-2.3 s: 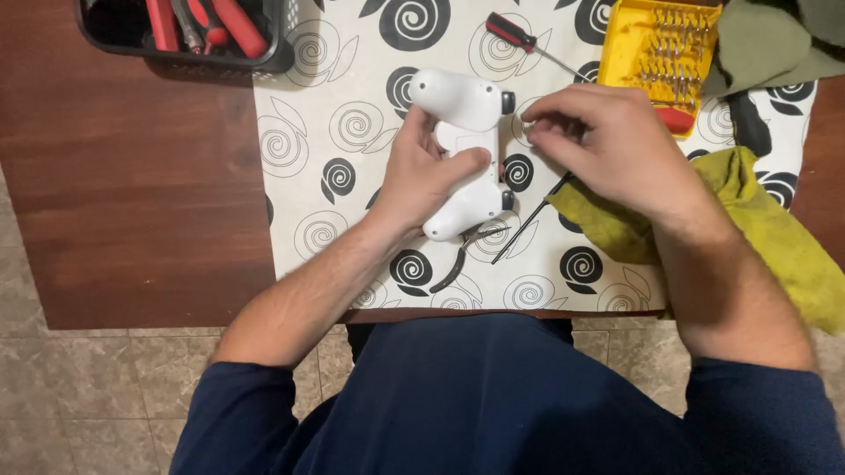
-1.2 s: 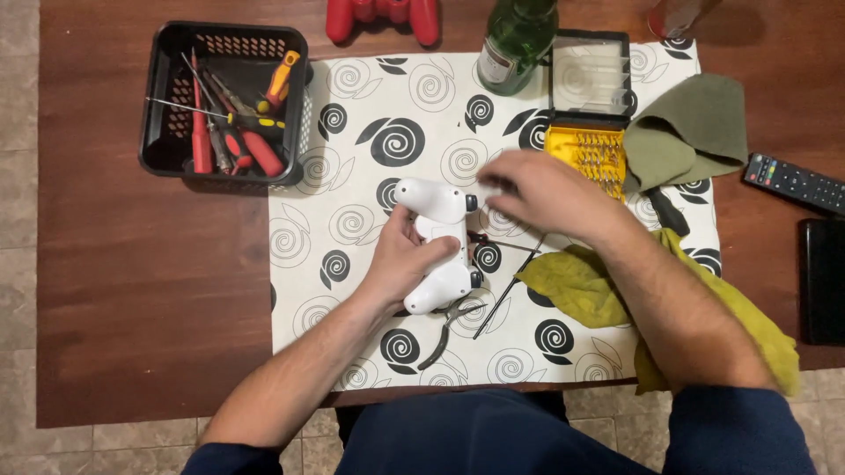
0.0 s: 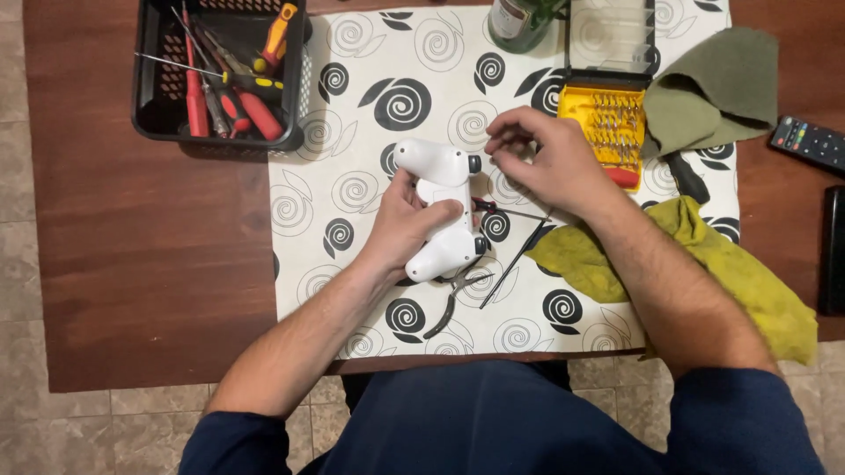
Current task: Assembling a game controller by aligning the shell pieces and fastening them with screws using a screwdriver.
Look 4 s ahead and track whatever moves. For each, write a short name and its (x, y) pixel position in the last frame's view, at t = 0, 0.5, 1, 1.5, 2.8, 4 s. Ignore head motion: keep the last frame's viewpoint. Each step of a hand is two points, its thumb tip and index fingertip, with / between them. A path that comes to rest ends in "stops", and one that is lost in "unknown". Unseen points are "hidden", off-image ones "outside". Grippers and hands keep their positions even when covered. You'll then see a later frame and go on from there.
white game controller: (446, 208) (435, 199) stops
small red and black screwdriver: (499, 208) (499, 208) (499, 208) (478, 200) (486, 196) (472, 192)
left hand: (450, 207)/(431, 172) (444, 198)/(420, 162) (442, 194)/(419, 161) (437, 189)/(416, 159) (446, 196)/(425, 159) (447, 197)/(429, 158)
right hand: (496, 160)/(487, 134) (475, 202)/(486, 171) (464, 199)/(469, 188) (474, 213)/(468, 194) (501, 199)/(494, 180) (472, 215)/(473, 174)

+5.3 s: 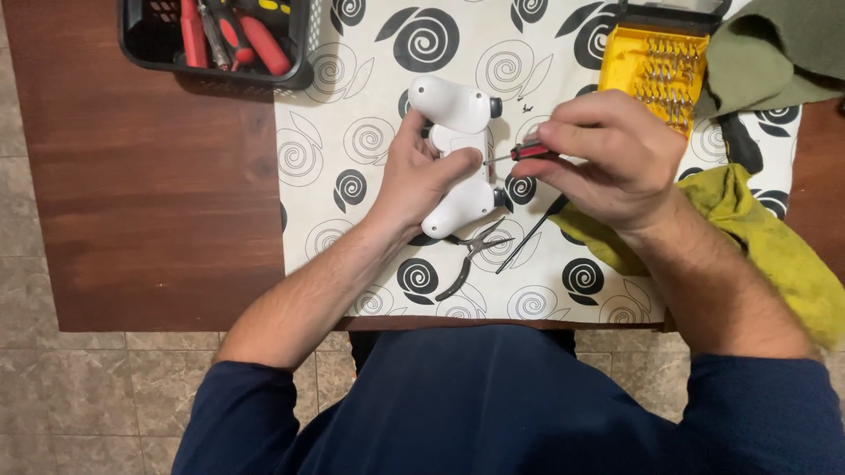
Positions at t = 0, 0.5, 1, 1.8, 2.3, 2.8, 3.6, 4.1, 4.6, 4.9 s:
white game controller: (459, 156) (461, 158) (461, 158) (459, 155) (462, 154) (458, 155) (458, 154) (459, 154) (444, 141) (440, 136)
small red and black screwdriver: (523, 153) (512, 162) (518, 152) (501, 164) (503, 166) (504, 168) (503, 164) (511, 166) (578, 116) (549, 125)
left hand: (473, 153)/(458, 110) (474, 155)/(458, 115) (475, 156)/(460, 118) (473, 153)/(457, 112) (459, 156)/(442, 118) (467, 156)/(450, 119) (474, 152)/(459, 107) (475, 153)/(460, 111) (462, 133)/(442, 97) (455, 126)/(434, 98)
right hand: (514, 174)/(544, 134) (513, 180)/(518, 147) (506, 160)/(524, 125) (511, 188)/(501, 163) (504, 194)/(494, 181) (511, 176)/(500, 157) (490, 176)/(495, 136) (483, 182)/(508, 153) (573, 110)/(613, 92) (553, 115)/(561, 115)

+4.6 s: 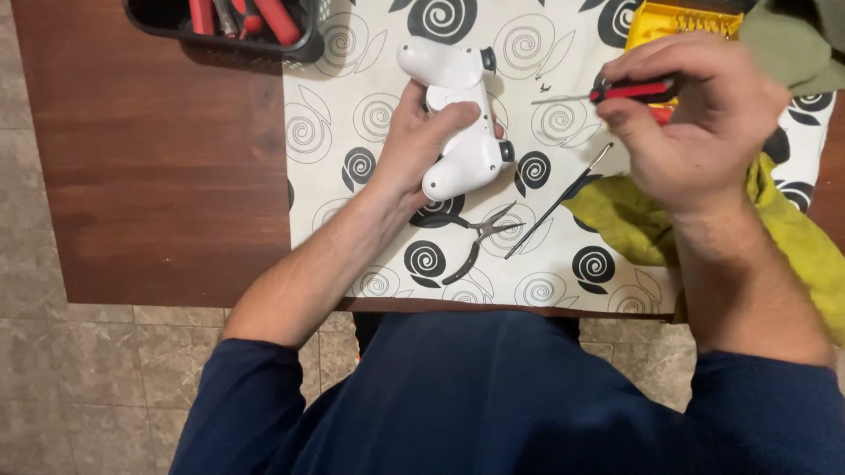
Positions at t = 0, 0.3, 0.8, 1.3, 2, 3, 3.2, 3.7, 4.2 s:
white game controller: (458, 119) (454, 113) (451, 105) (449, 89) (446, 90) (442, 78) (431, 60) (435, 61) (447, 96)
small red and black screwdriver: (602, 94) (570, 103) (557, 137) hidden hidden hidden hidden hidden hidden
left hand: (477, 111)/(457, 73) (471, 103)/(449, 74) (473, 100)/(449, 54) (465, 98)/(462, 58) (469, 100)/(458, 58) (491, 117)/(485, 90) (464, 95)/(466, 90) (467, 103)/(469, 104) (504, 125)/(505, 108)
right hand: (597, 86)/(642, 67) (575, 93)/(583, 93) (567, 145)/(564, 139) (509, 180)/(510, 79) (492, 154)/(516, 71) (495, 161)/(537, 38) (503, 168)/(532, 42) (512, 158)/(523, 70) (510, 112)/(522, 79)

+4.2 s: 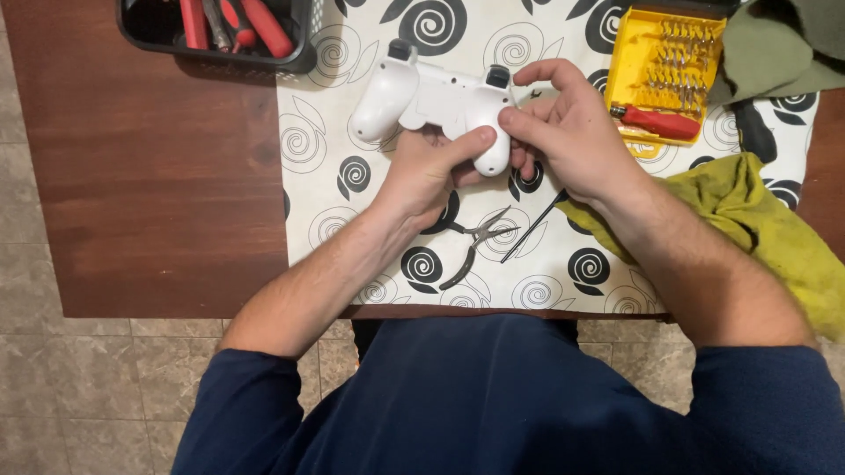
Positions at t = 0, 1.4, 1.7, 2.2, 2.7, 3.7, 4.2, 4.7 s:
white game controller: (438, 103) (427, 89) (424, 90) (425, 90) (425, 89) (418, 87) (434, 93) (439, 95)
small red and black screwdriver: hidden (542, 147) hidden hidden hidden (533, 142) (551, 145) (550, 166)
tiny dark screw: hidden (539, 92) (484, 156) (484, 153) (482, 151) hidden hidden hidden
left hand: (495, 131)/(495, 114) (479, 118)/(463, 99) (479, 117)/(468, 106) (485, 113)/(457, 106) (478, 114)/(453, 108) (470, 112)/(458, 100) (482, 124)/(466, 99) (488, 122)/(477, 104)
right hand: (501, 117)/(512, 85) (553, 90)/(546, 87) (487, 165)/(495, 154) (492, 159)/(490, 161) (483, 144)/(490, 145) (516, 157)/(531, 129) (555, 161)/(544, 133) (557, 176)/(553, 147)

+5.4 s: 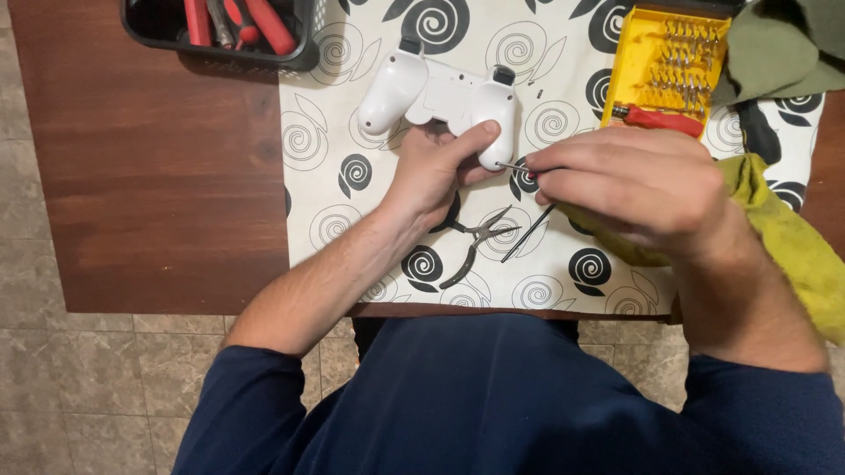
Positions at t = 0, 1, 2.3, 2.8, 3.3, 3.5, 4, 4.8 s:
white game controller: (444, 98) (443, 98) (443, 98) (444, 99) (448, 103) (450, 103) (468, 113) (486, 133)
small red and black screwdriver: (536, 172) (526, 188) hidden (519, 286) (519, 286) (519, 286) (507, 294) (505, 296)
left hand: (494, 125)/(481, 109) (495, 126)/(482, 119) (496, 129)/(477, 117) (494, 128)/(473, 123) (497, 130)/(487, 109) (497, 133)/(485, 106) (517, 152)/(499, 139) (530, 175)/(514, 142)
right hand: (544, 204)/(538, 184) (509, 201)/(530, 181) (521, 220)/(494, 198) (493, 199)/(475, 178) (514, 174)/(495, 156) (509, 176)/(494, 159) (517, 314)/(513, 279) (517, 299)/(486, 277)

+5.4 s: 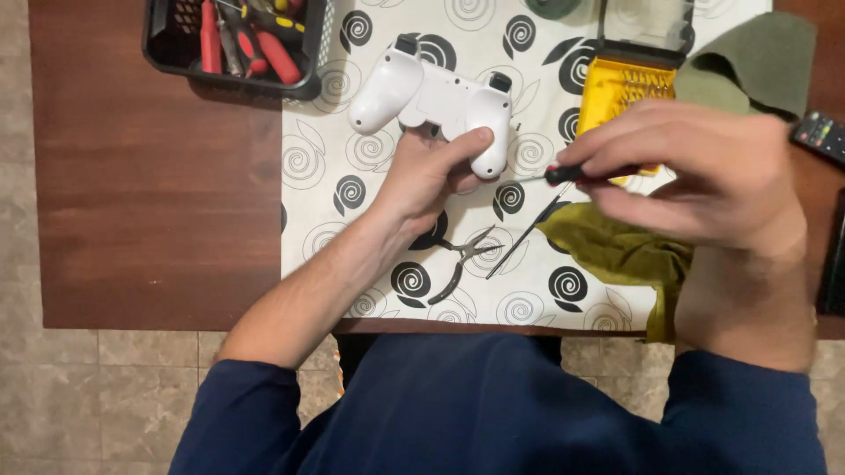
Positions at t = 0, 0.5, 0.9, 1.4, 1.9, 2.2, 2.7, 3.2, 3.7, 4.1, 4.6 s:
white game controller: (437, 100) (417, 96) (421, 97) (418, 94) (419, 95) (421, 99) (413, 98) (413, 95) (416, 99) (426, 123) (482, 132)
small red and black screwdriver: (554, 175) (528, 161) (498, 161) (509, 161) (505, 159) (487, 157) (481, 166) (533, 167) (534, 116) (544, 109) (567, 105)
left hand: (490, 134)/(474, 114) (471, 122)/(462, 104) (474, 121)/(469, 110) (472, 119)/(466, 104) (472, 120)/(468, 110) (472, 124)/(463, 110) (467, 121)/(460, 109) (465, 116)/(467, 112) (468, 105)/(471, 90) (509, 148)/(502, 105) (532, 203)/(523, 106)
right hand: (578, 191)/(583, 169) (534, 184)/(536, 142) (519, 184)/(509, 157) (521, 187)/(498, 174) (522, 181)/(494, 171) (504, 202)/(492, 164) (481, 201)/(479, 174) (530, 180)/(540, 152) (485, 141)/(494, 102) (495, 127)/(500, 84) (514, 131)/(514, 85)

